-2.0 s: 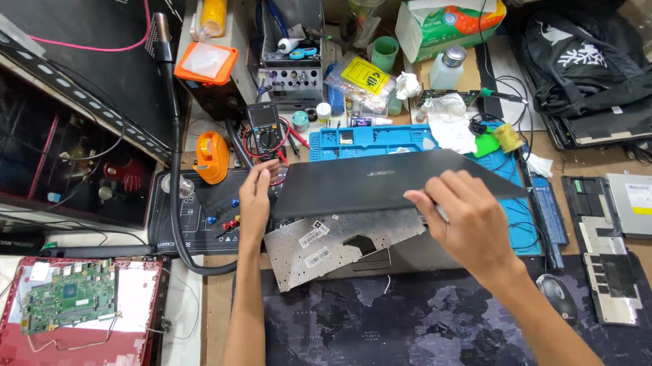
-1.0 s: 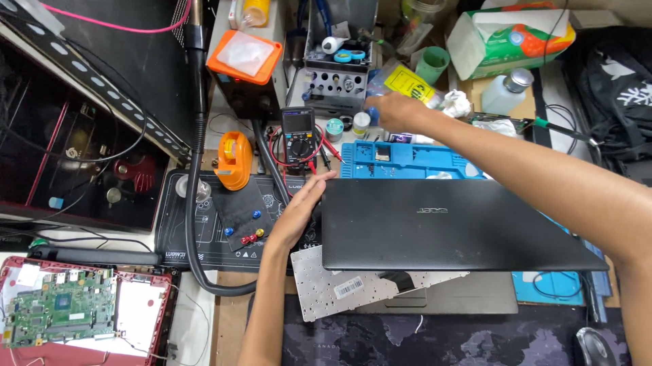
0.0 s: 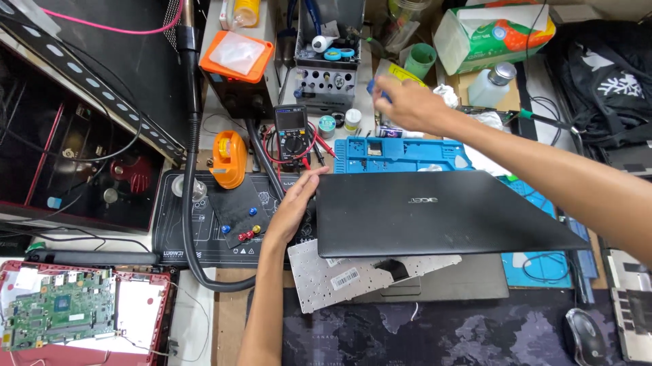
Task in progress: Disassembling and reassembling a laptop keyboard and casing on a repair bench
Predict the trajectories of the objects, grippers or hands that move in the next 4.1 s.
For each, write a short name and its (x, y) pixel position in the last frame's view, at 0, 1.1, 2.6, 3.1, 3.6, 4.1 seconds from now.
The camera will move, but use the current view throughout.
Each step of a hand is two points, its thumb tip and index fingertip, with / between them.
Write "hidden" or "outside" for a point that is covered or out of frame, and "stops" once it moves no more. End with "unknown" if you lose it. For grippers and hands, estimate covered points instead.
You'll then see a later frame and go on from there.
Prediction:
black Acer laptop: (428, 219) (452, 235) (415, 172) stops
silver-backed laptop keyboard: (367, 272) (367, 272) (381, 263) (358, 253) (341, 247) (343, 245)
blue tool with long metal shaft: (379, 91) (487, 334) (498, 285) (456, 261) (442, 249) (435, 251)
left hand: (314, 176)/(326, 165) (351, 275)/(348, 225) (399, 254)/(380, 215) (371, 223)/(369, 218) (353, 216)/(358, 214) (352, 215)/(361, 213)
right hand: (371, 100)/(374, 101) (439, 317)/(470, 301) (477, 308)/(471, 278) (445, 270)/(439, 250) (431, 266)/(441, 235) (419, 268)/(427, 237)

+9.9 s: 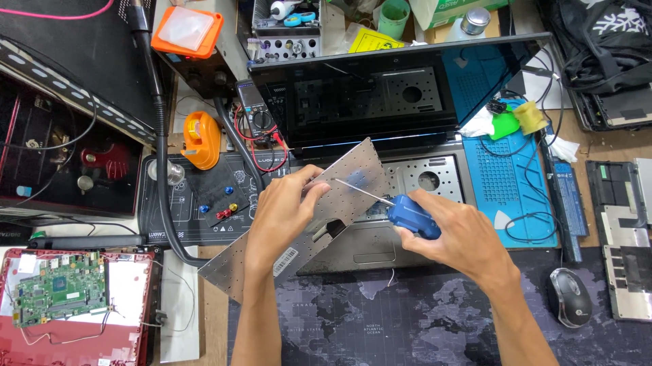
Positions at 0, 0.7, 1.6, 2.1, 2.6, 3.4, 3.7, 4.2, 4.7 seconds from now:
silver-backed laptop keyboard: (308, 221) (345, 204) (319, 215) (306, 210) stops
blue tool with long metal shaft: (413, 217) (418, 231) (438, 238) (410, 267) stops
left hand: (326, 187)/(330, 180) (323, 172)/(316, 165) (325, 239)/(334, 232) (324, 237)/(337, 220) (325, 240)/(341, 225) stops
right hand: (396, 233)/(407, 202) (407, 246)/(402, 216) (417, 252)/(436, 220) (396, 279)/(408, 250) (395, 281)/(406, 252) (394, 279)/(406, 249) (396, 279)/(407, 251) (395, 280)/(405, 250) (392, 280)/(401, 251)

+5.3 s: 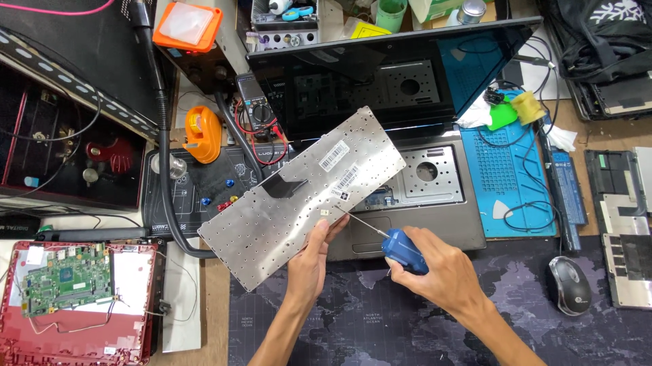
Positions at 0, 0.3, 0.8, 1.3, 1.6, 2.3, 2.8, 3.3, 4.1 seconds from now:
silver-backed laptop keyboard: (304, 198) (303, 199) (301, 196) (303, 196) (304, 196) (335, 198) (366, 202) stops
blue tool with long metal shaft: (404, 251) (405, 250) (410, 252) (405, 253) (405, 254) (427, 253) (432, 250) (427, 260) (442, 265)
left hand: (324, 225)/(342, 214) (323, 225)/(341, 212) (311, 219)/(294, 252) (312, 218)/(297, 252) (313, 218)/(296, 253) (338, 216)/(345, 230) (372, 256)/(375, 249) (366, 246)/(362, 248) (362, 257)/(351, 261)
right hand: (392, 265)/(402, 234) (393, 264)/(404, 234) (398, 268)/(405, 236) (393, 268)/(400, 238) (395, 268)/(402, 240) (413, 266)/(422, 234) (418, 263)/(427, 230) (419, 278)/(418, 251) (437, 286)/(429, 254)

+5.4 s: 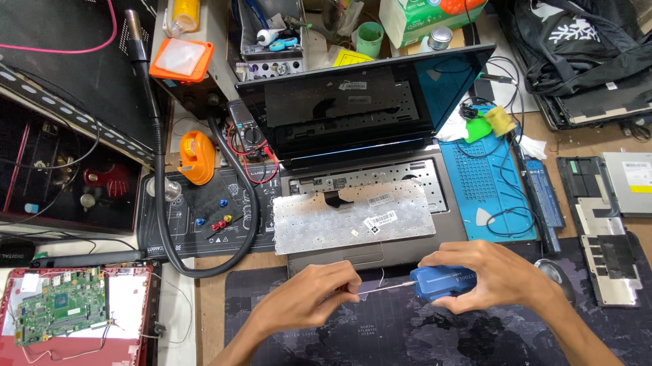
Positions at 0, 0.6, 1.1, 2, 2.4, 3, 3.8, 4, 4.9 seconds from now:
blue tool with long metal shaft: (443, 282) (440, 285) (474, 256) (427, 245) (431, 248) (427, 257) (409, 246) (427, 222) (392, 145)
left hand: (356, 295)/(349, 298) (351, 302)/(343, 303) (308, 261)/(307, 270) (342, 229)/(344, 230) (365, 267)/(345, 282) (352, 251)/(350, 249) (317, 265)/(310, 266) (285, 251)/(284, 253) (246, 204)/(250, 191)
right hand: (435, 304)/(420, 271) (435, 308)/(417, 273) (465, 276)/(457, 241) (417, 264)/(411, 233) (420, 266)/(415, 237) (417, 277)/(410, 247) (402, 268)/(397, 231) (416, 248)/(408, 210) (376, 167)/(384, 134)

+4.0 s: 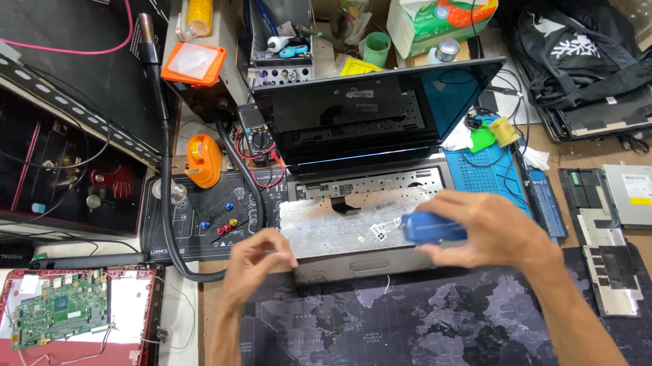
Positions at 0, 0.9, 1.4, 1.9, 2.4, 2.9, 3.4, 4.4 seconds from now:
black Acer laptop: (369, 150) (370, 162) (378, 197) (384, 202) stops
silver-backed laptop keyboard: (358, 222) (358, 222) (358, 222) (358, 222) (358, 222) (358, 222) (357, 234) (357, 250)
blue tool with long metal shaft: (433, 228) (403, 150) (436, 272) (429, 166) (349, 97) (327, 85) stops
left hand: (292, 254)/(291, 257) (252, 207)/(256, 194) (243, 173)/(265, 160) (252, 174)/(281, 163) (260, 176)/(285, 166) (269, 175)/(289, 167) (270, 173)/(287, 164) (352, 252)/(354, 238)
right hand: (423, 253)/(415, 216) (386, 172)/(395, 140) (424, 300)/(423, 258) (405, 129)/(417, 175) (342, 110)/(360, 90) (322, 92)/(339, 69) (317, 93)/(335, 75) (425, 237)/(424, 222)

